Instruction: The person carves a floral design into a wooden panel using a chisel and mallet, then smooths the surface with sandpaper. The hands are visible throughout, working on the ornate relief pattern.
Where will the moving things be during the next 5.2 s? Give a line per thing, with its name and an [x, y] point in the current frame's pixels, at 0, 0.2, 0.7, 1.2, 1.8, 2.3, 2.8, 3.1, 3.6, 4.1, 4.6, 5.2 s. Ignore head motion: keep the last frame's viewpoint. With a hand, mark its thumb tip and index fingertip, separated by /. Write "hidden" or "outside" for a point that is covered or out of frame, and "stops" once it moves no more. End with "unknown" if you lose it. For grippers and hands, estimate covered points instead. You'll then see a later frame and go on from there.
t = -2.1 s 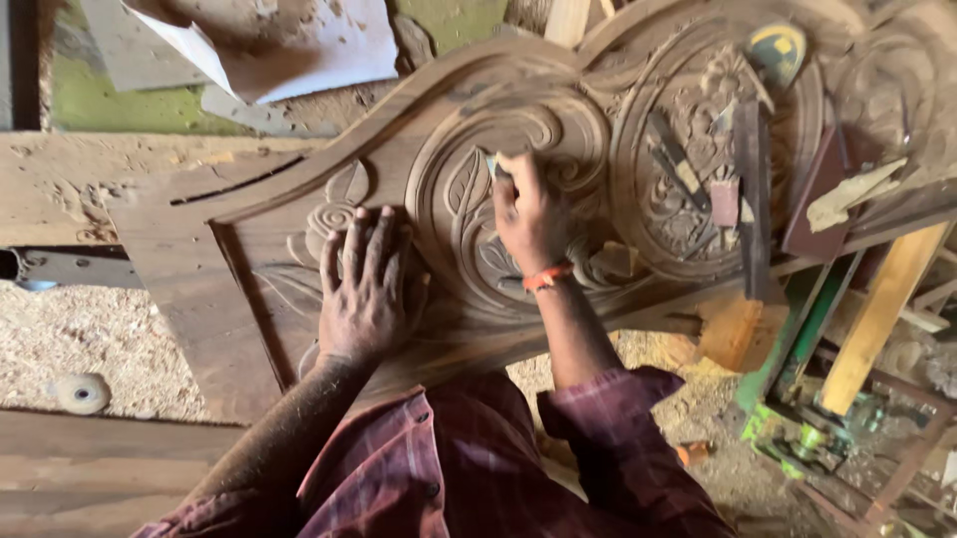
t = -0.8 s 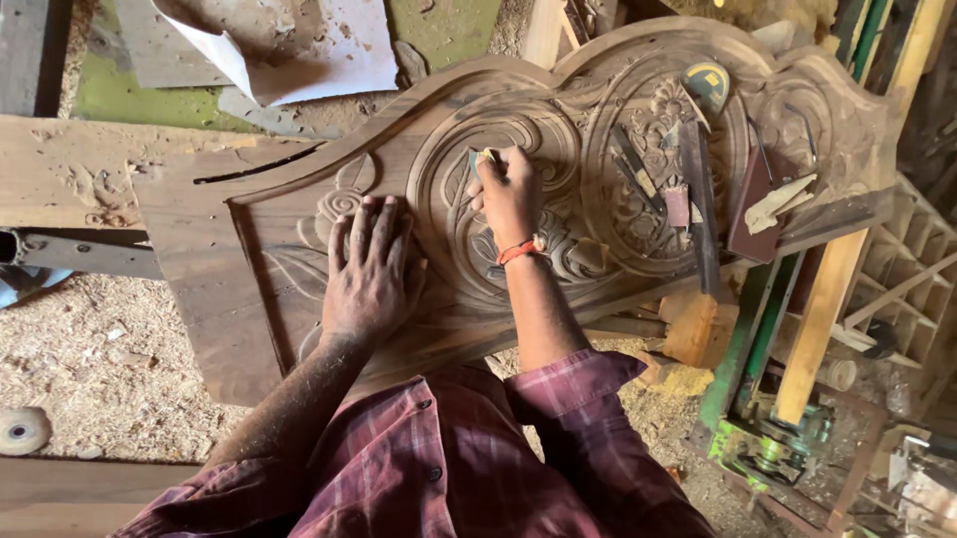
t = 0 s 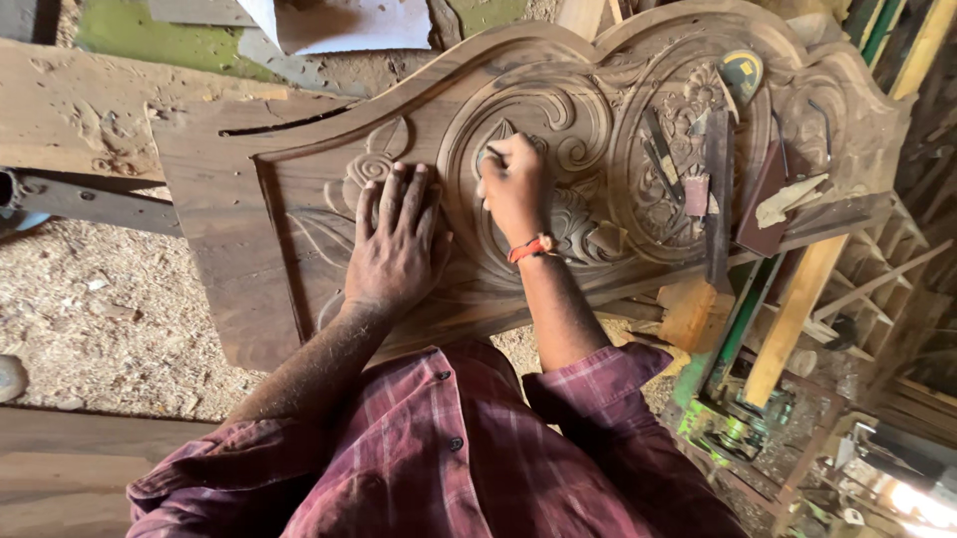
small folded piece of sandpaper: [489, 154] [490, 178] [513, 129] [501, 141] [511, 123] [507, 112] [469, 171] [516, 107] [467, 154] [573, 144] [620, 88] [600, 94]
left hand: [447, 234]/[432, 180] [447, 233]/[433, 181] [448, 233]/[434, 183] [448, 232]/[435, 180] [448, 238]/[433, 184] [450, 238]/[434, 184] [451, 236]/[434, 183] [451, 238]/[434, 183] [451, 238]/[435, 185] [472, 230]/[458, 180] [458, 218]/[425, 179] [466, 207]/[417, 188]
right hand: [489, 158]/[488, 156] [487, 172]/[489, 163] [512, 128]/[515, 128] [496, 141]/[497, 141] [511, 122]/[513, 128] [502, 110]/[505, 113] [477, 160]/[476, 154] [517, 107]/[520, 111] [469, 151]/[469, 147] [578, 143]/[581, 133] [628, 89]/[625, 82] [606, 85]/[598, 86]

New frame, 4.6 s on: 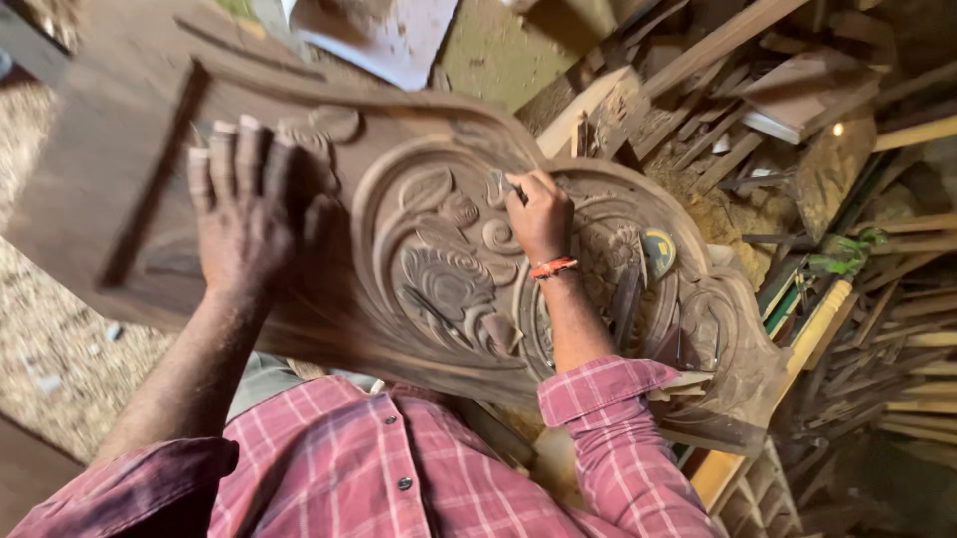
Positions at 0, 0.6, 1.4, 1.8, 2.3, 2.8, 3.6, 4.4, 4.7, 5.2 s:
small folded piece of sandpaper: [507, 185] [491, 185] [487, 180] [465, 166] [437, 163] [484, 172] [434, 162] [439, 302] [430, 369] [397, 337]
left hand: [311, 211]/[296, 149] [323, 200]/[285, 158] [328, 195]/[293, 152] [324, 195]/[293, 156] [320, 195]/[289, 152] [319, 194]/[284, 155] [315, 193]/[285, 153] [351, 254]/[340, 207] [428, 380]/[445, 359] [384, 372]/[395, 342]
right hand: [513, 190]/[512, 181] [499, 181]/[490, 174] [488, 175]/[488, 173] [471, 162]/[461, 160] [455, 152]/[445, 155] [490, 168]/[481, 164] [451, 154]/[446, 158] [449, 295]/[436, 297] [432, 356]/[417, 380] [390, 358]/[404, 346]

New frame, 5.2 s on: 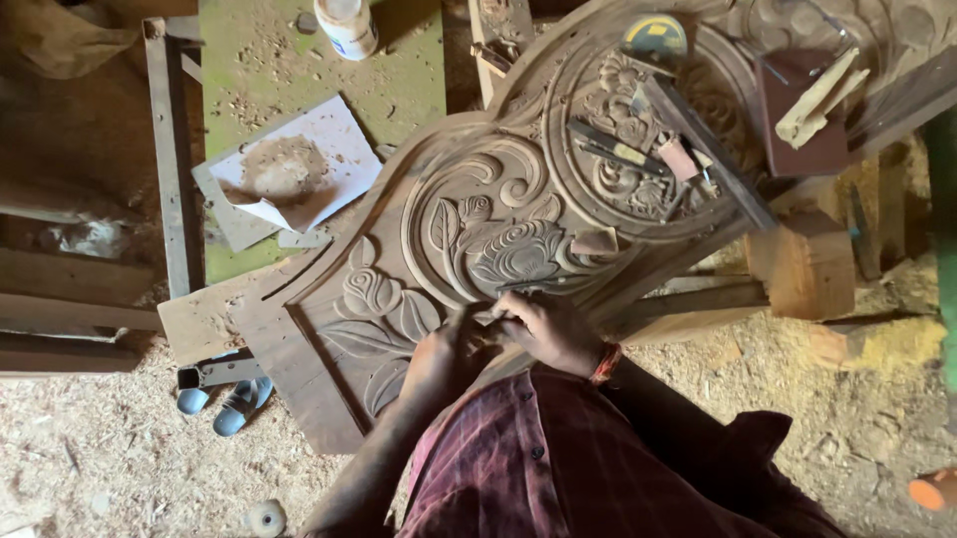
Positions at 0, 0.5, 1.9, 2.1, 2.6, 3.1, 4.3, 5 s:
small folded piece of sandpaper: [487, 315] [409, 259] hidden hidden [380, 254] [402, 259] hidden hidden
left hand: [497, 343]/[487, 319] [422, 258]/[414, 262] [422, 225]/[415, 234] [425, 219]/[418, 227] [397, 256]/[386, 269] [405, 263]/[395, 264] [401, 219]/[395, 220] [405, 216]/[399, 211]
right hand: [506, 328]/[502, 314] [537, 291]/[538, 277] [522, 282]/[524, 275] [523, 280]/[525, 274] [524, 279]/[525, 273] stops

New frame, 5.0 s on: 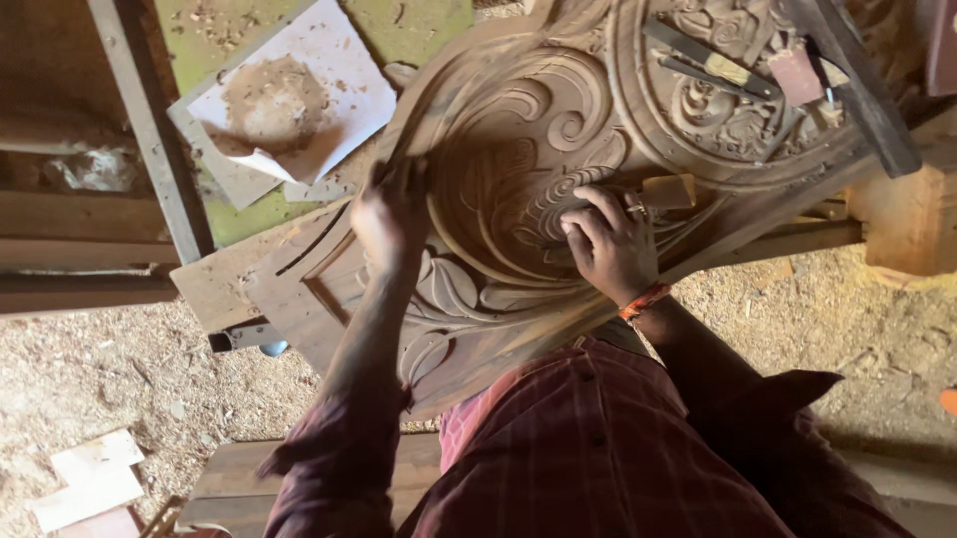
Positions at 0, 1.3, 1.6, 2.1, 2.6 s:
small folded piece of sandpaper: hidden hidden hidden [431, 253] [505, 301]
left hand: [418, 160]/[411, 152] [440, 87]/[441, 78] [417, 175]/[414, 180] [432, 254]/[434, 264] [518, 300]/[510, 292]
right hand: [567, 223]/[570, 220] [569, 223]/[572, 217] [571, 224]/[571, 217] [565, 229]/[566, 221] [570, 259]/[561, 250]

